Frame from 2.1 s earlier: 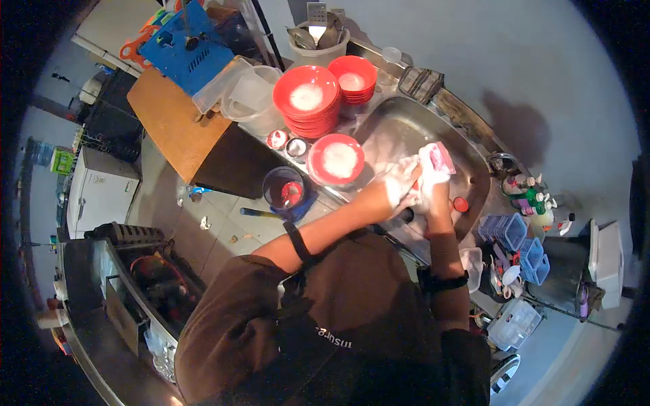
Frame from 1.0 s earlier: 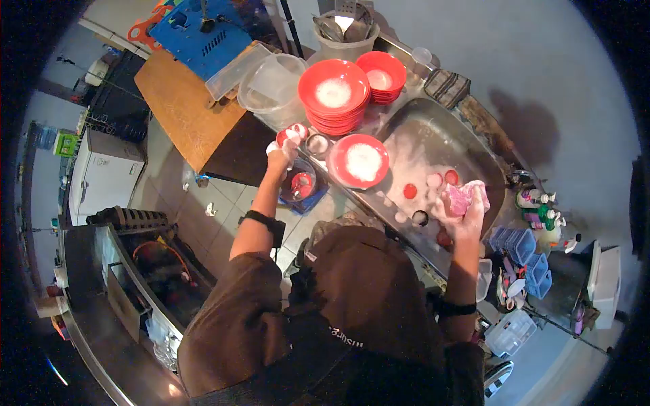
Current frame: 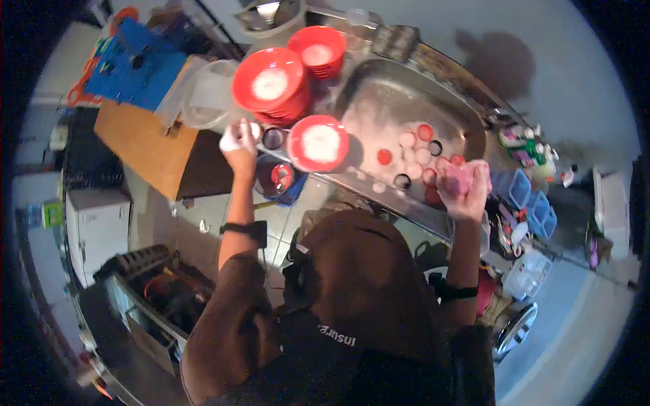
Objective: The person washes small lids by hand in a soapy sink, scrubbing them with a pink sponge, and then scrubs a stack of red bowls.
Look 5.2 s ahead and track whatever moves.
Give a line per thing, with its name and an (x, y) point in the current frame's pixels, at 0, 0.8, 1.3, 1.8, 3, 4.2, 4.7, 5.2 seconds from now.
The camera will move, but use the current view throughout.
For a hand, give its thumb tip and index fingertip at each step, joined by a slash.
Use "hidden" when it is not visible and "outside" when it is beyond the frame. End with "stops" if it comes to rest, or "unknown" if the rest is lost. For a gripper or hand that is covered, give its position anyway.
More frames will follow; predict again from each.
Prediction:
pink sponge: (459, 180) (486, 216) (500, 222) (480, 209) (414, 142) (425, 138) (439, 138) (454, 135)
small red lid: (384, 156) hidden hidden (432, 169) hidden hidden hidden hidden
left hand: (247, 120)/(246, 120) (388, 168)/(388, 160) (398, 172)/(391, 170) (436, 165)/(435, 172) (409, 114)/(432, 123) (441, 134)/(449, 121) (432, 128)/(444, 130) (431, 150)/(433, 136)
right hand: (462, 169)/(464, 171) (506, 205)/(490, 197) (517, 213)/(506, 207) (488, 196)/(479, 192) (415, 158)/(423, 136) (404, 157)/(436, 125) (431, 134)/(430, 121) (436, 128)/(438, 123)

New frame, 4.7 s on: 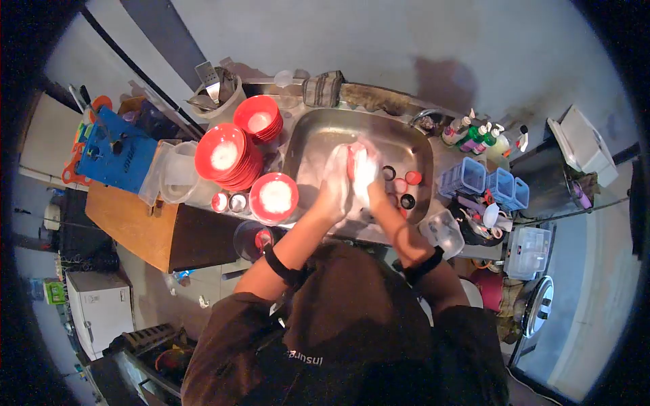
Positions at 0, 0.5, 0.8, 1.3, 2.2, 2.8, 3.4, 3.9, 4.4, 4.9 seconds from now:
pink sponge: (357, 157) (373, 150) (347, 171) (346, 157) (315, 167) (314, 168) (324, 158) (314, 181) (363, 181) (398, 183)
small red lid: hidden hidden hidden (326, 166) (294, 182) (298, 181) (316, 187) (245, 195) (219, 202) (220, 201)
left hand: (344, 151)/(357, 148) (356, 170)/(356, 158) (336, 170)/(343, 165) (321, 164)/(333, 158) (283, 170)/(297, 166) (285, 163)/(304, 168) (301, 182)/(310, 193) (235, 201)/(244, 195) (220, 206)/(222, 214) (215, 205)/(214, 212)
right hand: (347, 156)/(346, 147) (354, 151)/(356, 146) (343, 173)/(347, 153) (325, 167)/(336, 152) (294, 192)/(293, 179) (294, 192)/(295, 169) (318, 168)/(317, 158) (303, 189)/(301, 178) (350, 185)/(352, 176) (384, 184)/(386, 177)

